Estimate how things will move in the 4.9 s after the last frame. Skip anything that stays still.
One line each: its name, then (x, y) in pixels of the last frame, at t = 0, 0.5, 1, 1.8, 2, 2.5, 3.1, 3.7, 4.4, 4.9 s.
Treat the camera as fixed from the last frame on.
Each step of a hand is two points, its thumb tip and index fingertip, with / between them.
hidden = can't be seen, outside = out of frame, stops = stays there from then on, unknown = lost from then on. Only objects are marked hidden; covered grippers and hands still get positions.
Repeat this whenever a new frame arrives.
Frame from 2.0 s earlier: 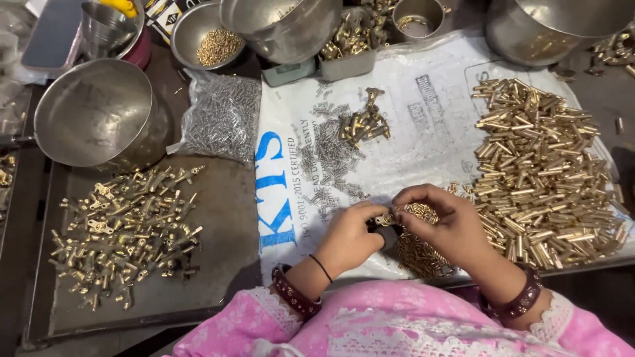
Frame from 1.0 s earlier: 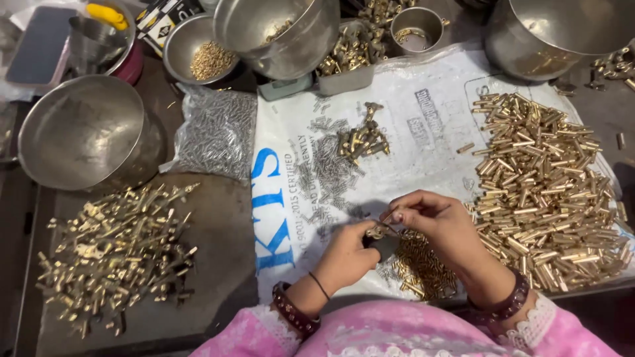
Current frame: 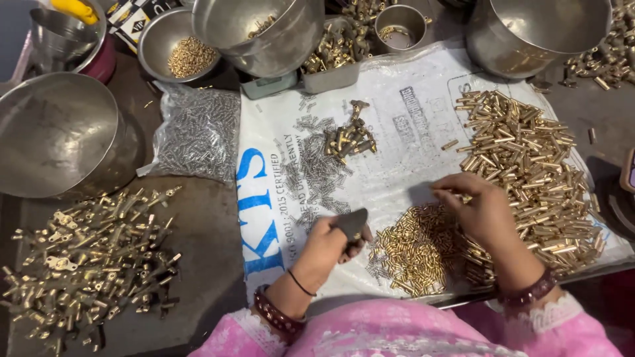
brass flanged fitting: (363, 246) (359, 229) (366, 238) hidden hidden hidden hidden hidden hidden hidden
brass flanged fitting: (366, 145) (366, 145) (366, 145) (374, 154) (361, 218) (313, 194) (316, 203) (360, 230) (362, 235) (363, 228)
left hand: (361, 224)/(370, 235) (351, 200)/(370, 232) (361, 209)/(376, 230) (355, 225)/(368, 217) (362, 237)/(368, 214) (326, 207)/(333, 185) (327, 218)/(335, 196) (370, 242)/(375, 226) (379, 248)/(387, 235) (376, 238)/(384, 228)
right hand: (432, 201)/(428, 192) (423, 208)/(422, 198) (384, 236)/(380, 225) (379, 170)/(384, 144) (384, 209)/(376, 182) (361, 216)/(355, 207) (342, 207)/(340, 198) (392, 211)/(385, 201) (378, 227)/(380, 223) (426, 181)/(418, 167)

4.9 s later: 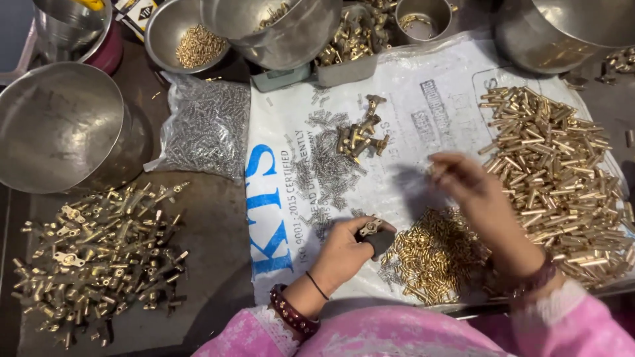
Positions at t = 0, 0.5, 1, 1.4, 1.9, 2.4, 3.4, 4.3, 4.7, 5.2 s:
brass flanged fitting: (371, 227) (381, 234) (384, 244) (395, 269) (373, 235) (365, 231) (372, 235) hidden hidden hidden
small brass tube: hidden (388, 233) (414, 193) (377, 169) (377, 169) (377, 169) hidden hidden hidden hidden
left hand: (384, 238)/(393, 229) (382, 253)/(392, 239) (383, 260)/(402, 246) (388, 287)/(411, 279) (378, 252)/(385, 245) (375, 245)/(383, 231) (370, 252)/(381, 239) (366, 209)/(375, 240) (353, 211)/(364, 225) (356, 219)/(370, 232)
right hand: (439, 181)/(431, 165) (403, 228)/(398, 205) (427, 197)/(418, 179) (368, 201)/(357, 192) (386, 223)/(379, 209) (378, 202)/(377, 190) (385, 230)/(384, 218) (419, 198)/(425, 189) (373, 235)/(369, 224) (371, 240)/(372, 230)

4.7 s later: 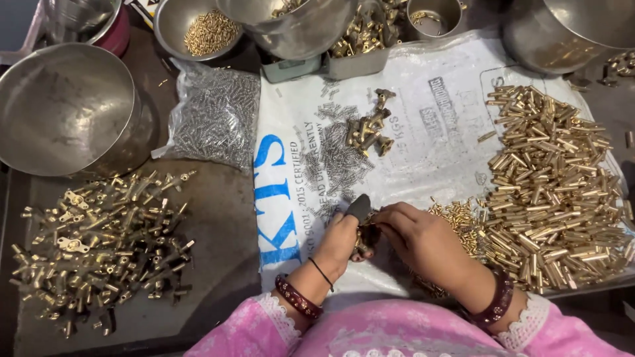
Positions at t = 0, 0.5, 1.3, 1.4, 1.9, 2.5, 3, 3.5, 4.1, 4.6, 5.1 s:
brass flanged fitting: (383, 145) (383, 145) (374, 221) (364, 227) (366, 219) (370, 222) (372, 227) (374, 219) (374, 222) (379, 232) (378, 225)
left hand: (359, 209)/(370, 224) (362, 218)/(375, 231) (378, 237)/(388, 222) (378, 235)/(389, 229) (371, 233)/(385, 221) (372, 235)/(382, 221) (385, 239)/(388, 226) (377, 230)/(389, 225) (378, 232)/(387, 226) (386, 244)/(391, 239) (382, 241)/(387, 232)
right hand: (381, 233)/(378, 222) (379, 238)/(380, 228) (407, 209)/(400, 191) (410, 203)/(406, 192) (397, 248)/(391, 230) (400, 226)/(396, 211) (400, 223)/(393, 211) (478, 144)/(476, 128) (396, 221)/(391, 213) (390, 217)/(387, 210) (394, 210)/(391, 206)

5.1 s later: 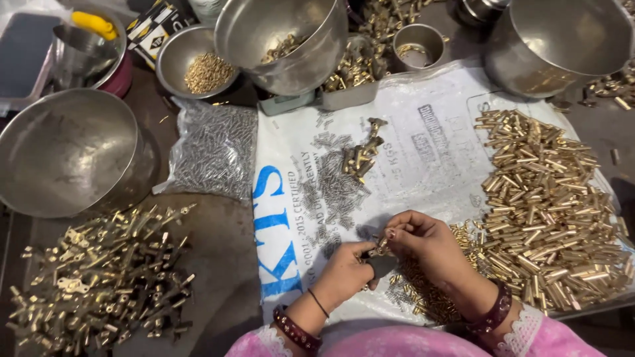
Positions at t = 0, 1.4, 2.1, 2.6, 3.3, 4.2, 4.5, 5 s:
brass flanged fitting: hidden hidden hidden (360, 167) (379, 170) (363, 264) (371, 256) (371, 250)
bunch of assembled brass fittings: hidden (364, 264) (361, 258) (366, 273) (355, 277) (362, 296) (360, 293) (360, 286)
left hand: (382, 264)/(387, 255) (367, 237)/(378, 262) (355, 218)/(375, 250) (365, 232)/(378, 255) (371, 254)/(381, 258) (380, 273)/(388, 261) (379, 268)/(387, 257) (385, 262)/(387, 256)
right hand: (393, 232)/(390, 228) (482, 214)/(478, 201) (448, 219)/(448, 210) (388, 265)/(389, 255) (386, 183)/(384, 169) (380, 258)/(378, 251) (396, 239)/(394, 232) (483, 151)/(486, 144)

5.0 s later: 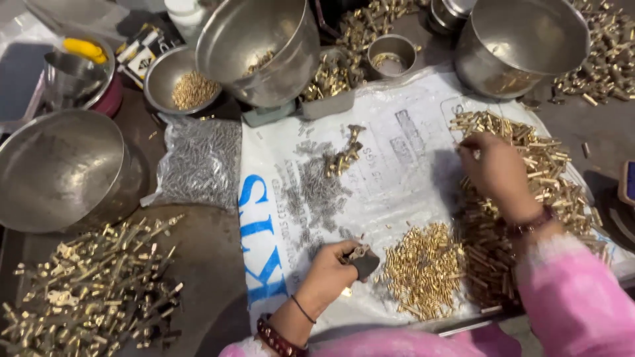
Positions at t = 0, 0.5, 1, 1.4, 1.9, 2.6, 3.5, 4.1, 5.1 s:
brass flanged fitting: hidden hidden (334, 167) (334, 167) (334, 167) hidden hidden (362, 221) (366, 249)
bunch of assembled brass fittings: (348, 288) (350, 286) (352, 285) (353, 284) (346, 268) (349, 279) hidden hidden hidden
left hand: (371, 263)/(374, 257) (369, 263)/(374, 254) (367, 275)/(377, 260) (366, 255)/(377, 265) (345, 231)/(360, 256) (350, 244)/(365, 248) (342, 169)/(335, 158) (367, 240)/(377, 232) (374, 262)/(376, 251)
right hand: (461, 151)/(464, 144) (383, 237)/(373, 227) (384, 241)/(379, 219) (376, 262)/(370, 224) (385, 242)/(386, 234) (364, 265)/(362, 255) (372, 270)/(370, 258) (409, 234)/(403, 223) (440, 184)/(437, 173)

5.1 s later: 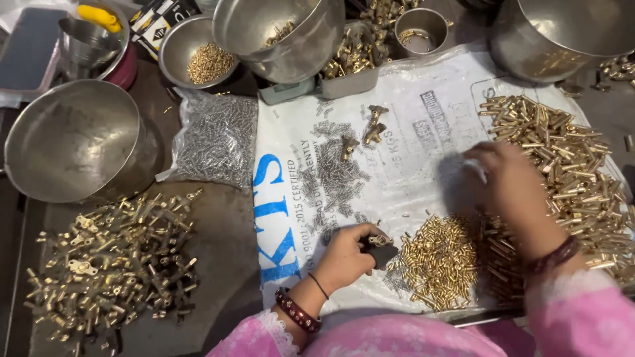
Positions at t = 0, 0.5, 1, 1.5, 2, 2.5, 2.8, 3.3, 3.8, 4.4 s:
brass flanged fitting: (378, 240) (375, 237) (381, 239) (381, 237) (389, 259) (382, 239) (380, 241) (377, 235) (380, 234) hidden
small brass tube: hidden hidden (389, 234) (389, 234) (402, 184) (402, 184) (402, 184) (394, 206) (387, 225) hidden
left hand: (386, 253)/(389, 242) (379, 254)/(390, 235) (375, 258)/(392, 241) (374, 257)/(393, 243) (381, 274)/(400, 260) (377, 258)/(390, 243) (376, 258)/(388, 244) (379, 250)/(391, 241) (377, 255)/(390, 238) (376, 226)/(385, 247)
right hand: (462, 175)/(460, 164) (448, 173)/(442, 169) (401, 227)/(391, 218) (397, 224)/(388, 218) (395, 231)/(389, 213) (397, 234)/(390, 224) (395, 243)/(390, 230) (399, 183)/(407, 172) (401, 218)/(392, 214) (422, 210)/(416, 203)

